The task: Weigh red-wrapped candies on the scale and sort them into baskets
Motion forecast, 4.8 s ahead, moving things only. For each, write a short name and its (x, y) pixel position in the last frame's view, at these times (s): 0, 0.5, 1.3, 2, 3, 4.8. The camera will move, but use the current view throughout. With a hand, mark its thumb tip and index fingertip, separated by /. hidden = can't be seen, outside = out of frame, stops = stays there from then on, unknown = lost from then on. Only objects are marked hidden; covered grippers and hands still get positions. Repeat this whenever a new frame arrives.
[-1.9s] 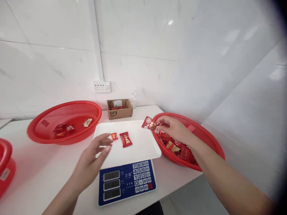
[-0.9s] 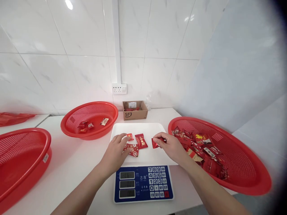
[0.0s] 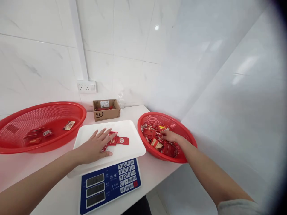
left hand: (115, 151)/(118, 133) (104, 164)/(108, 145) (90, 170)/(94, 154) (90, 171)/(94, 155) (115, 175)/(120, 158) (94, 165)/(99, 148)

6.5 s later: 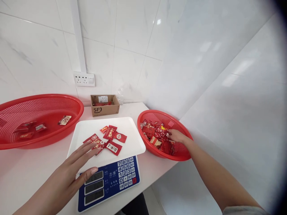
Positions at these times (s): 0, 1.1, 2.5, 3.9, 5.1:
red candy with round white logo: (120, 137) (120, 137) (129, 139) (145, 160) (147, 160)
dark red candy: hidden (126, 154) (138, 139) (139, 168) (140, 169)
left hand: (92, 167)/(99, 148) (110, 170)/(114, 157) (117, 142)/(114, 125) (105, 137)/(102, 121) (110, 137)/(106, 124)

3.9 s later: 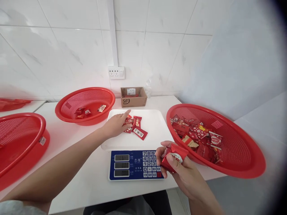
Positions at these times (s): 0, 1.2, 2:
red candy with round white logo: (177, 156) (178, 157) (205, 141)
left hand: (132, 125)/(130, 111) (136, 126)/(134, 113) (84, 125)/(86, 114)
right hand: (168, 152)/(162, 146) (168, 153)/(163, 146) (191, 137)/(191, 134)

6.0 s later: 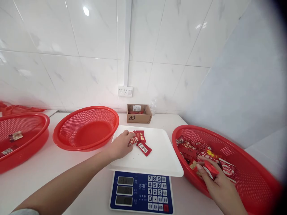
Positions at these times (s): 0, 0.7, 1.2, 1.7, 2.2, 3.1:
red candy with gold lettering: (141, 136) (141, 136) (143, 136) (108, 114) (93, 121) (93, 121)
red packet with gold and white circles: (133, 140) (94, 134) stops
red candy with rectangular white label: (143, 148) (143, 148) (141, 141) (109, 117) (101, 137) (101, 137)
left hand: (131, 144)/(135, 135) (147, 154)/(147, 136) (144, 136)/(141, 135) (114, 115)/(111, 116) (136, 145)/(137, 144) (118, 132)/(123, 131)

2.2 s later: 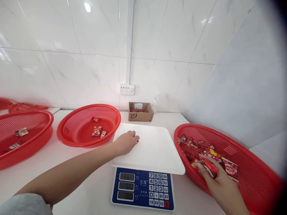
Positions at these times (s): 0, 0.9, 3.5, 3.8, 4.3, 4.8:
small orange-red candy: (137, 142) hidden (98, 132) stops
red candy with round white logo: (210, 168) (207, 167) (137, 142) (137, 142) (137, 142) (133, 142)
red candy with white motifs: hidden hidden hidden (161, 143) (151, 153) (141, 147)
red candy with white dots: hidden hidden (201, 135) (165, 135) (151, 139) (149, 139)
left hand: (138, 142)/(139, 142) (120, 129)/(124, 129) (108, 146)/(108, 142) stops
right hand: (198, 162)/(199, 157) (197, 161)/(198, 156) (194, 139)/(194, 132) (161, 144)/(159, 134) (149, 140)/(150, 129) (135, 148)/(137, 133)

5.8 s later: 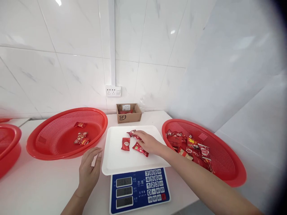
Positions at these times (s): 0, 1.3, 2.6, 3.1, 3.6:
red candy with white dots: (139, 138) (148, 138) stops
right hand: (138, 140)/(132, 133) (127, 146)/(128, 143) (192, 134)/(192, 131) (194, 132)/(195, 130) (186, 128)/(185, 130)

